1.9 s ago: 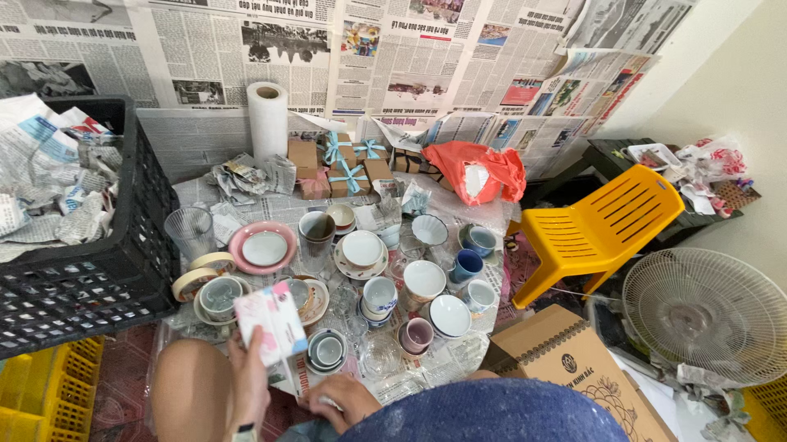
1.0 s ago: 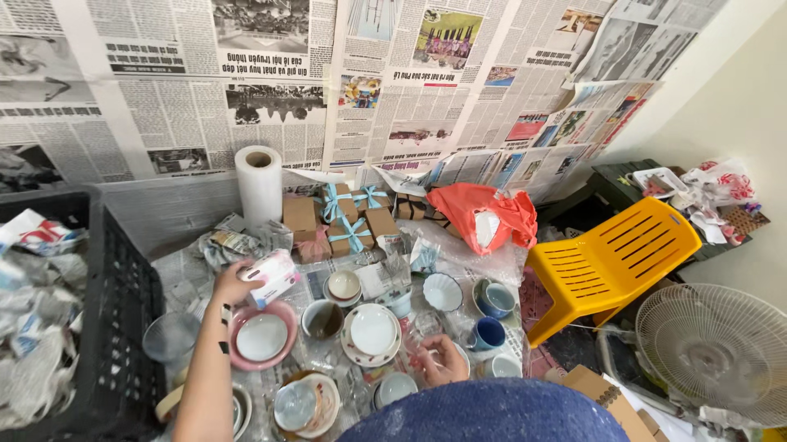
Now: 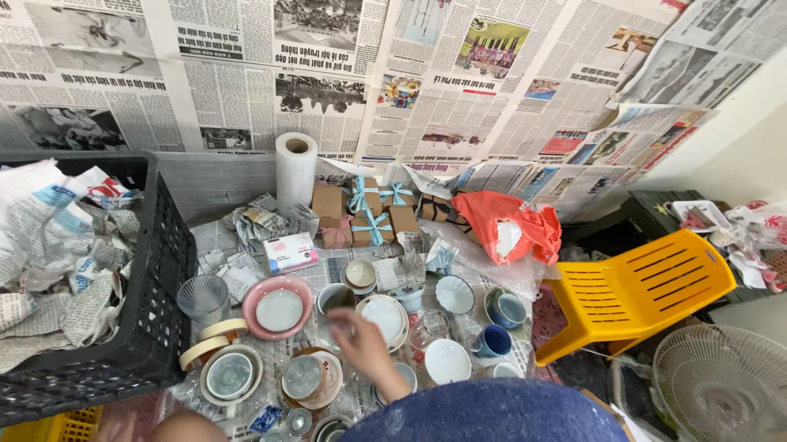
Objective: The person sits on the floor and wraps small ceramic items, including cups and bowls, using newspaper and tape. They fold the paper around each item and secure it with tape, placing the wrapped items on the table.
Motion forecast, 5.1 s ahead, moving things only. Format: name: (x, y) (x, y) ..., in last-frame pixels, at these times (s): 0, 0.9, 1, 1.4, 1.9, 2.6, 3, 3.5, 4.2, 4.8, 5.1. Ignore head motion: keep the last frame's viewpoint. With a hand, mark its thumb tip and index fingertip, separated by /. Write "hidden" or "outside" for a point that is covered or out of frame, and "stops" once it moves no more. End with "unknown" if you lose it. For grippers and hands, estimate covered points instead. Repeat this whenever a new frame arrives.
tall brown and white cup: (336, 301) (344, 304) (341, 304) (339, 302) (334, 258) (333, 236) stops
stack of small cream and red cups: (360, 275) (360, 275) (360, 275) (352, 272) (361, 259) (370, 258) stops
light blue patterned bowl: (411, 297) (411, 297) (411, 297) (411, 297) (411, 297) (411, 297) (411, 297) (411, 297) (405, 279) (415, 269) (415, 272)
floral patterned plate: (384, 327) (384, 327) (384, 327) (384, 327) (384, 327) (384, 327) (384, 327) (374, 329) (376, 328) (370, 315) (368, 315)
small plain white dish: (382, 317) (382, 317) (382, 317) (382, 317) (382, 317) (382, 317) (382, 317) (377, 321) (380, 324) (378, 339) (377, 338)
left hand: (200, 402)/(199, 378) (352, 321)/(340, 287) (352, 320)/(337, 287) (350, 320)/(333, 277) (346, 273)/(326, 237) (349, 260)/(327, 219) (358, 318)/(349, 300) (350, 320)/(345, 303) (362, 315)/(369, 312) stops
right hand: (336, 337)/(333, 319) (372, 316)/(375, 291) (375, 302)/(384, 278) (351, 300)/(359, 253) (364, 278)/(367, 242) (376, 303)/(382, 276) (478, 397)/(483, 387) (418, 306)/(414, 291) (412, 283)/(412, 286) (398, 281)/(405, 260) (375, 344)/(371, 311)

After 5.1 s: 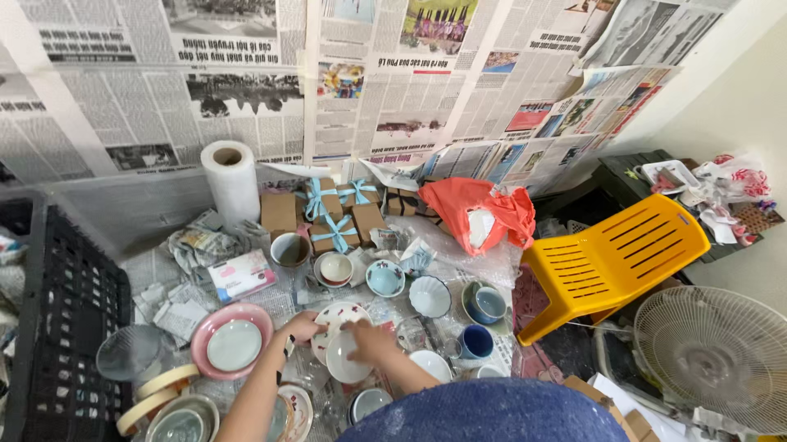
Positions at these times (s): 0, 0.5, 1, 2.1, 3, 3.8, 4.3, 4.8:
floral patterned plate: (339, 329) (322, 324) (303, 309) (308, 326) stops
small plain white dish: (349, 357) (339, 343) (333, 300) (310, 319) stops
glossy black dish: hidden hidden (346, 344) (346, 344) (352, 334) (363, 305) (362, 301) (361, 317)
left hand: (333, 326)/(337, 321) (314, 320)/(320, 317) (290, 309)/(296, 308) (294, 330)/(291, 338) (274, 408)/(269, 391) (276, 422)/(264, 388) (275, 418)/(240, 380) (314, 410)/(280, 361)
right hand: (350, 361)/(342, 325) (339, 338)/(347, 318) (338, 297)/(336, 297) (326, 316)/(348, 301) (346, 364)/(357, 341) (350, 347)/(365, 319) (337, 343)/(346, 314) (313, 408)/(312, 371)

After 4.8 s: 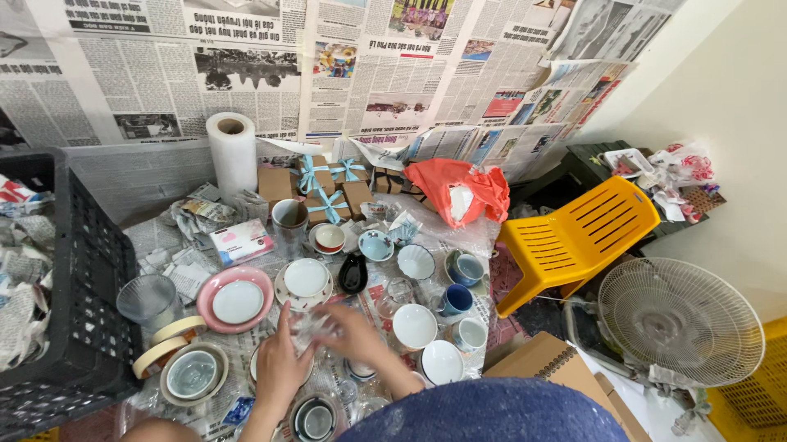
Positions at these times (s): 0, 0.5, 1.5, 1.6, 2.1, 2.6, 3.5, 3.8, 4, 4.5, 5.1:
small pale grey bowl: (279, 356) (282, 355) (299, 336) (310, 333) (346, 303) stops
small clear glass: (315, 329) (352, 246) hidden hidden hidden hidden hidden hidden hidden hidden hidden
small clear glass: hidden hidden hidden hidden hidden hidden (343, 352) (341, 351) (341, 351) (342, 343) (375, 273)
left hand: (314, 345)/(285, 301) (297, 371)/(277, 334) (310, 357)/(282, 314) (321, 354)/(294, 309) (295, 413)/(279, 364) (297, 412)/(280, 378) (304, 404)/(277, 380) stops
right hand: (314, 340)/(313, 310) (348, 255)/(352, 235) (307, 344)/(311, 313) (319, 327)/(316, 307) (363, 297)/(362, 284) (364, 296)/(364, 286) (350, 378)/(345, 378) (347, 369)/(349, 368) (346, 368)/(350, 366) (348, 365)/(351, 353) (385, 268)/(389, 263)

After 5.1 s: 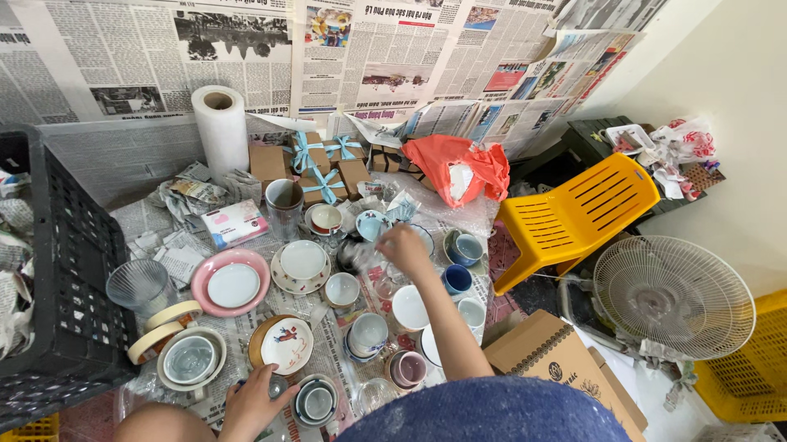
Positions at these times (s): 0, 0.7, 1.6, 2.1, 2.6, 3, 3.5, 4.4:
bird-painted dish on brown saucer: (284, 345) (284, 345) (284, 345) (284, 345) (284, 345) (284, 345) (276, 333) (275, 303)
small clear glass: (366, 255) (386, 253) (379, 251) hidden hidden hidden hidden hidden
small clear stemmed glass: (275, 387) (274, 386) (272, 381) (260, 392) (242, 405) (246, 396) (253, 391) (265, 370)
left hand: (295, 389)/(269, 367) (294, 389)/(268, 364) (292, 384)/(268, 361) (277, 406)/(251, 366) (257, 414)/(217, 385) (269, 397)/(250, 383) (278, 384)/(263, 379) (285, 362)/(271, 357)
right hand: (377, 250)/(381, 245) (385, 248)/(390, 246) (378, 252)/(386, 247) (389, 233)/(395, 234) (309, 435)/(310, 407) (301, 427)/(308, 402) (287, 331)/(303, 307) (284, 302)/(296, 292)

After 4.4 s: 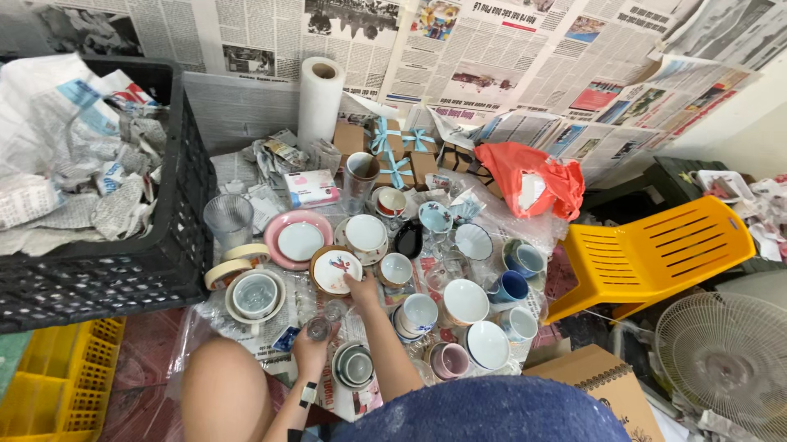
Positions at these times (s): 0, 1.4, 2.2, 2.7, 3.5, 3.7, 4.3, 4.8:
bird-painted dish on brown saucer: (336, 271) (301, 233) stops
small clear stemmed glass: (318, 329) (319, 322) (317, 295) (304, 291) (305, 297) (305, 299) (299, 292) (299, 292)
clear stemmed glass: (334, 311) (334, 311) (326, 277) (310, 269) (300, 269) (303, 268) (297, 272) (297, 272)
blue square dish: (288, 339) (288, 339) (288, 339) (288, 339) hidden hidden (295, 328) (282, 323)
left hand: (338, 326)/(325, 319) (333, 322)/(323, 312) (331, 293)/(320, 282) (321, 295)/(300, 280) (314, 305)/(295, 281) (316, 303)/(295, 279) (297, 343)/(289, 325) (295, 335)/(275, 321)
right hand: (343, 273)/(354, 267) (325, 257)/(340, 247) (321, 288)/(322, 275) (302, 279)/(302, 266) (304, 281)/(297, 256) (306, 281)/(304, 255) (343, 378)/(357, 341) (366, 413)/(376, 390)

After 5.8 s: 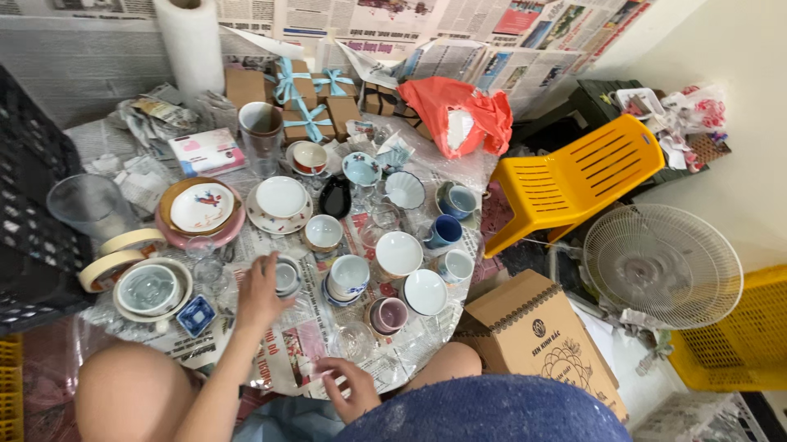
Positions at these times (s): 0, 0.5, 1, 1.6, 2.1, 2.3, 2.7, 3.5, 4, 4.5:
nested blue-grey bowls: (283, 276) (265, 246) stops
stack of blue and white cups: (347, 277) (347, 277) (347, 278) (346, 264) (369, 253) stops
clear glass bowl: (353, 340) (353, 340) (353, 340) (353, 340) (353, 340) (356, 348) (353, 330) (359, 295) stops
left hand: (294, 297)/(273, 250) (279, 265)/(250, 222) (343, 323)/(321, 266) (359, 285)/(336, 256) (336, 305)/(324, 284) (341, 376)/(337, 326) (355, 356)/(333, 312) (355, 321)/(336, 279) (264, 335)/(268, 343) (243, 314)/(239, 302)
right hand: (325, 379)/(321, 361) (348, 368)/(346, 360) (356, 325)/(371, 295) (352, 273)/(346, 236) (372, 280)/(388, 243) (395, 332)/(403, 318) (390, 346)/(398, 328) (393, 344)/(403, 324) (350, 339)/(330, 323) (373, 293)/(374, 274)

